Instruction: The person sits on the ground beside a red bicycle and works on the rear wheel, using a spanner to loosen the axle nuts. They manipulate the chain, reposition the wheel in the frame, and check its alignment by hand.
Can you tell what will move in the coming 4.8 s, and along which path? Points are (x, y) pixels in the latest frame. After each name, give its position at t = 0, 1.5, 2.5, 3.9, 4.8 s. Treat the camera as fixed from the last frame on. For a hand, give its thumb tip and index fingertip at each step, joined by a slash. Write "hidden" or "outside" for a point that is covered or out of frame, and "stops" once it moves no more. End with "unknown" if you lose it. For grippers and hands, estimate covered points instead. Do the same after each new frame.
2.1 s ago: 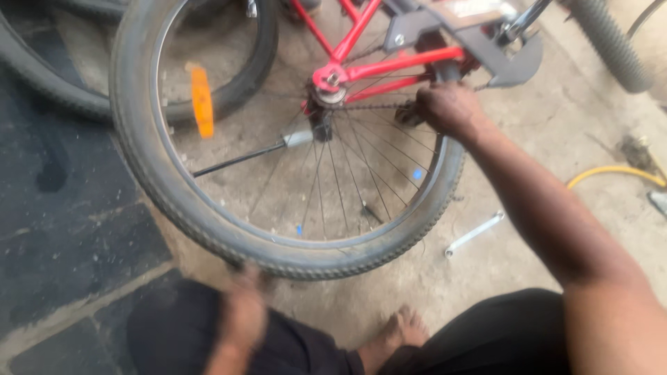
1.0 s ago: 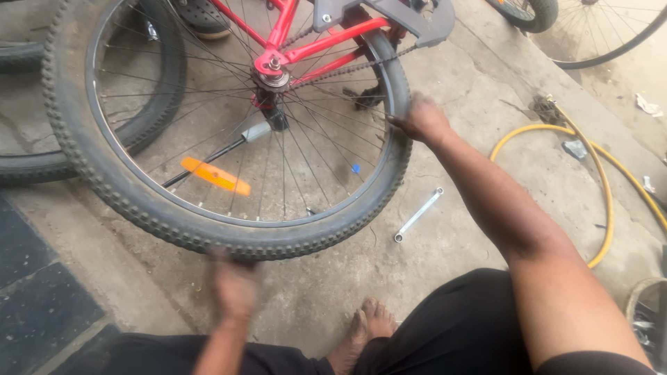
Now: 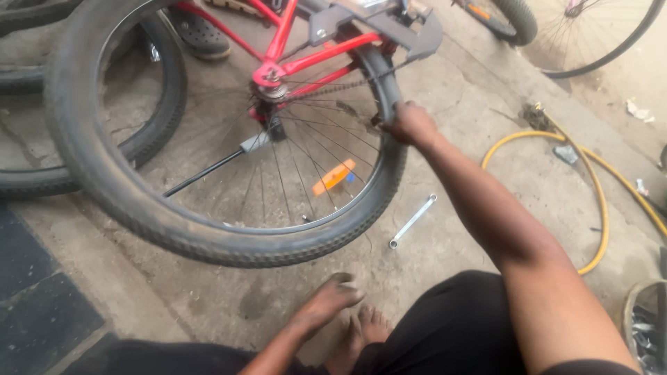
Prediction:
bicycle wheel with orange reflector and sprocket: (269, 98) (254, 96) (255, 97) (248, 99) (251, 101)
bicycle chain: (340, 87) (321, 84) (307, 83) (307, 77) (320, 83)
left hand: (349, 287)/(351, 282) (316, 248)/(323, 243) (314, 249)/(320, 247) (276, 191)/(255, 159) (265, 153)/(243, 119)
right hand: (379, 126)/(396, 114) (295, 102)/(300, 94) (290, 101)/(297, 96) (270, 96)/(273, 94) (298, 105)/(303, 96)

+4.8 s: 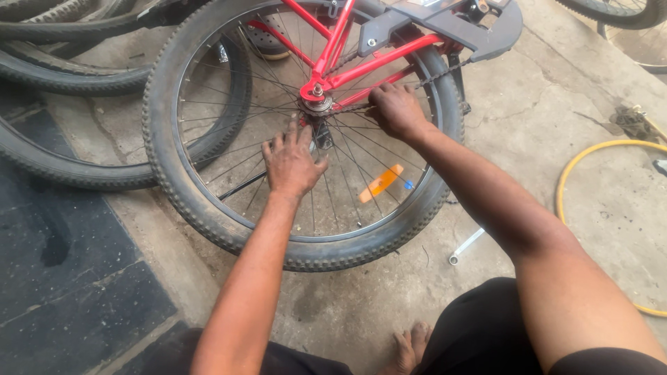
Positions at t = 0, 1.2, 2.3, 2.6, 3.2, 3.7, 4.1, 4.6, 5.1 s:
bicycle wheel with orange reflector and sprocket: (316, 106) (296, 104) (269, 113) (267, 118) (261, 120) (261, 119) stops
bicycle chain: (394, 92) (358, 99) (358, 99) (358, 99) (338, 103) (343, 110) (343, 108) (339, 114) (317, 109)
left hand: (327, 160)/(307, 124) (330, 155)/(300, 117) (318, 201)/(296, 163) (290, 230)/(275, 202) (292, 231)/(280, 203) (299, 252)/(281, 205) (308, 258)/(282, 200) (344, 234)/(314, 206) (311, 209)/(296, 192)
right hand: (364, 111)/(370, 101) (396, 134)/(424, 91) (341, 160)/(331, 128) (356, 171)/(350, 144) (329, 146)/(325, 103) (332, 141)/(336, 115) (331, 144)/(335, 116) (329, 142)/(340, 124) (301, 140)/(294, 111)

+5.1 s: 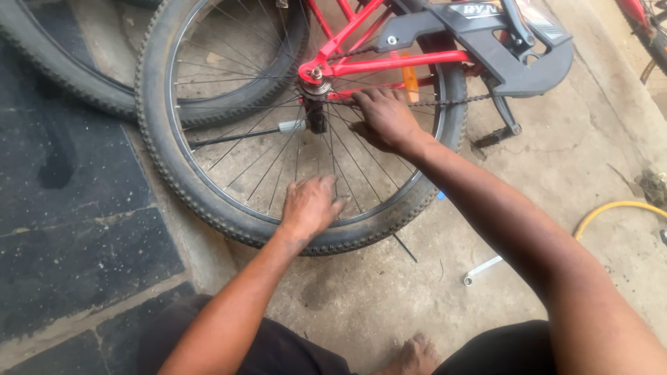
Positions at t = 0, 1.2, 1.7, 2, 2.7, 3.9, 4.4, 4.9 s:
bicycle wheel with orange reflector and sprocket: (315, 90) (292, 84) (295, 85) (301, 84) stops
bicycle chain: (402, 103) (384, 105) (387, 106) (385, 107) (382, 108) (379, 107) (378, 109) (381, 102)
left hand: (350, 202)/(335, 180) (331, 198)/(321, 187) (328, 197)/(316, 187) (327, 198)/(318, 186) (325, 201)/(314, 186) (325, 201)/(314, 186) (321, 197)/(311, 181) (314, 199)/(306, 178)
right hand: (354, 126)/(355, 92) (327, 105)/(331, 103) (335, 121)/(339, 100) (385, 113)/(397, 91) (466, 103)/(462, 102) (464, 106)/(458, 108) (464, 107)/(457, 111) (472, 95)/(464, 96)

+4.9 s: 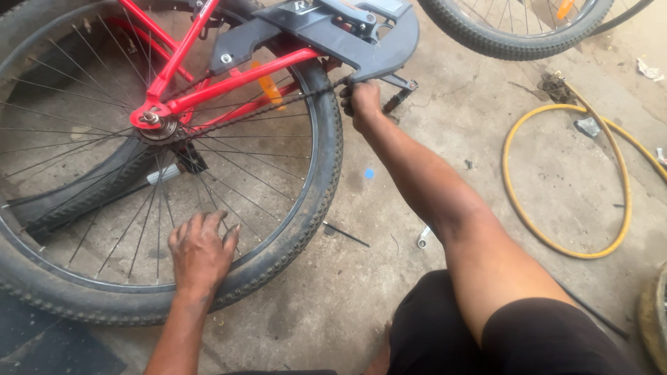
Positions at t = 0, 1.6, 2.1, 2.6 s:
bicycle wheel with orange reflector and sprocket: (160, 129) (205, 121) stops
bicycle chain: (269, 108) (257, 143) (258, 164) (259, 151)
bicycle crank with pedals: (367, 23) (356, 41) (358, 62) (361, 50)
right hand: (347, 71)/(340, 75) (394, 91)/(400, 82) (365, 118)/(359, 113) (351, 98)/(341, 102)

